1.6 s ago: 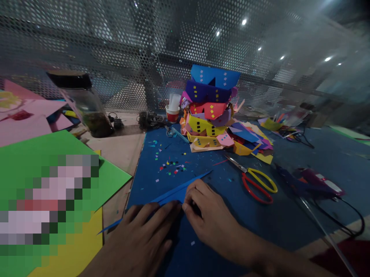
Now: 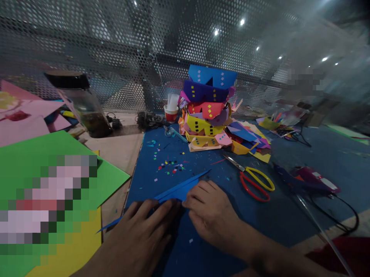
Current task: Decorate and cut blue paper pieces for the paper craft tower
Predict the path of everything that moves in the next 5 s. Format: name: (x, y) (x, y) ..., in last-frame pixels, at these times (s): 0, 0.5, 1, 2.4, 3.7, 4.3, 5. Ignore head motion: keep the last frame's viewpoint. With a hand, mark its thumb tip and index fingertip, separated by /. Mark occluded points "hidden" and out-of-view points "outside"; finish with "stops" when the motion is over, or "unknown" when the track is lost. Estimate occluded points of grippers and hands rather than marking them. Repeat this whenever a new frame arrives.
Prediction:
folded blue paper piece: (173, 193) (174, 194) (176, 193) (179, 193) (166, 197) stops
scissors with red and yellow handles: (246, 172) (246, 172) (246, 172) (246, 174) (181, 176) (183, 170) (188, 173)
left hand: (163, 227)/(180, 209) (164, 231)/(173, 223) (166, 225)/(178, 216) (166, 226)/(184, 210) (164, 232)/(174, 224) stops
right hand: (191, 206)/(185, 210) (185, 214)/(185, 214) (186, 219)/(182, 215) (255, 183)/(252, 170) (169, 191)/(173, 185) (171, 180)/(177, 187) (175, 184)/(183, 195)

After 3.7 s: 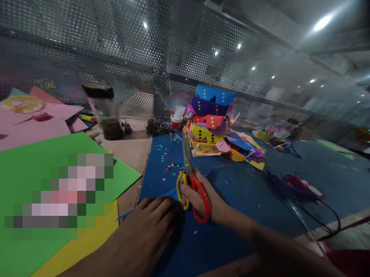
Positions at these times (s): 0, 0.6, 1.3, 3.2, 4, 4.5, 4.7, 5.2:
scissors with red and yellow handles: (189, 175) (191, 170) (195, 171) (202, 179) (197, 174) (203, 179) (203, 173) (201, 174)
right hand: (178, 187)/(182, 183) (180, 178)/(184, 184) (183, 181)/(190, 191) (190, 186)/(192, 188) (185, 181)/(188, 183) (193, 186)/(192, 187) (190, 179)/(192, 184) (189, 180)/(193, 186)

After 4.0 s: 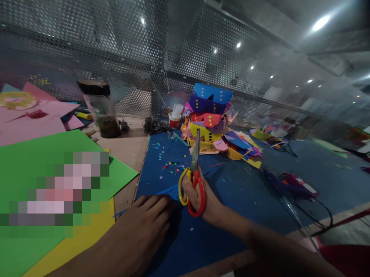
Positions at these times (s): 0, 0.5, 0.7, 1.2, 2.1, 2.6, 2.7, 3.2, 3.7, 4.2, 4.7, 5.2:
folded blue paper piece: (173, 192) (175, 191) (174, 191) (175, 192) (179, 191) (184, 191) (184, 191) (184, 194) (186, 199) (184, 202) stops
scissors with red and yellow handles: (193, 172) (199, 177) (199, 170) (197, 172) (225, 172) (244, 182) stops
left hand: (167, 219)/(178, 214) (166, 220)/(175, 215) (167, 220)/(176, 214) (165, 219)/(175, 215) (158, 214)/(178, 206) (170, 213)/(179, 208) (172, 212)/(179, 206) (166, 202)/(173, 204) (176, 204)/(177, 205) (171, 205)/(172, 210) (170, 198)/(172, 203) (171, 199)/(172, 205)
right hand: (182, 179)/(185, 180) (189, 184)/(189, 185) (186, 177)/(188, 181) (186, 178)/(190, 184) (220, 180)/(226, 175) (246, 181)/(248, 178) (233, 176)/(231, 174) (190, 187)/(187, 185) (189, 193)/(189, 191) (182, 195)/(179, 194) (177, 198)/(175, 197) (177, 198)/(173, 198)

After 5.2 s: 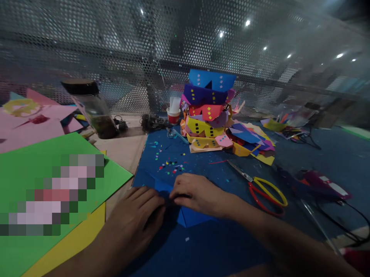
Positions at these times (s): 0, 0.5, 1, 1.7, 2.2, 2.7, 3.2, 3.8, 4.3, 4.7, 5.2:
left hand: (164, 205)/(166, 211) (164, 202)/(165, 210) (161, 204)/(163, 209) (147, 235)/(168, 222) (150, 234)/(165, 224) (151, 232)/(164, 222) (154, 233)/(164, 227) (154, 229)/(164, 225) (156, 225)/(165, 220) (156, 221)/(164, 223) (150, 203)/(161, 204)

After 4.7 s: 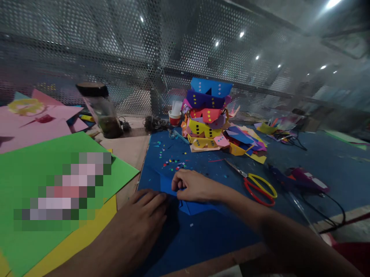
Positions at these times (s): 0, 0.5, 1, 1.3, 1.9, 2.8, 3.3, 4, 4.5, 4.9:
folded blue paper piece: (180, 202) (181, 205) (180, 197) (179, 196) (183, 203) (174, 196) stops
scissors with red and yellow handles: (248, 178) (248, 178) (248, 178) (248, 178) (248, 178) (246, 176) (246, 177) (227, 171) (188, 171) (187, 174)
left hand: (163, 211)/(170, 213) (158, 194)/(167, 196) (150, 185)/(166, 186) (150, 177)/(161, 177) (151, 185)/(168, 187) (160, 189)/(167, 188) stops
right hand: (179, 195)/(175, 191) (174, 199)/(174, 190) (169, 201)/(174, 190) (168, 202)/(174, 190) (175, 194)/(174, 191) (248, 181)/(249, 182) (257, 187)/(256, 179) (208, 173)/(210, 189) (173, 177)/(180, 194) (172, 183)/(178, 203)

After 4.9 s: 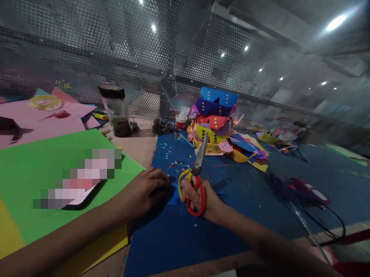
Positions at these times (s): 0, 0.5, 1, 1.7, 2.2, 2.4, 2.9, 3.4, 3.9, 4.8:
scissors with red and yellow handles: (195, 175) (192, 177) (195, 182) (212, 170) (204, 176) (201, 173) (203, 174) (203, 179) (210, 180) (237, 174)
left hand: (167, 189)/(175, 189) (167, 190)/(172, 190) (167, 190)/(173, 189) (167, 190)/(173, 190) (169, 196)/(172, 188) stops
right hand: (180, 182)/(184, 202) (179, 185)/(182, 213) (179, 189)/(183, 215) (194, 173)/(194, 197) (189, 181)/(189, 203) (188, 179)/(189, 205) (189, 179)/(190, 203) (188, 184)/(189, 211) (194, 185)/(192, 205) (235, 182)/(243, 184)

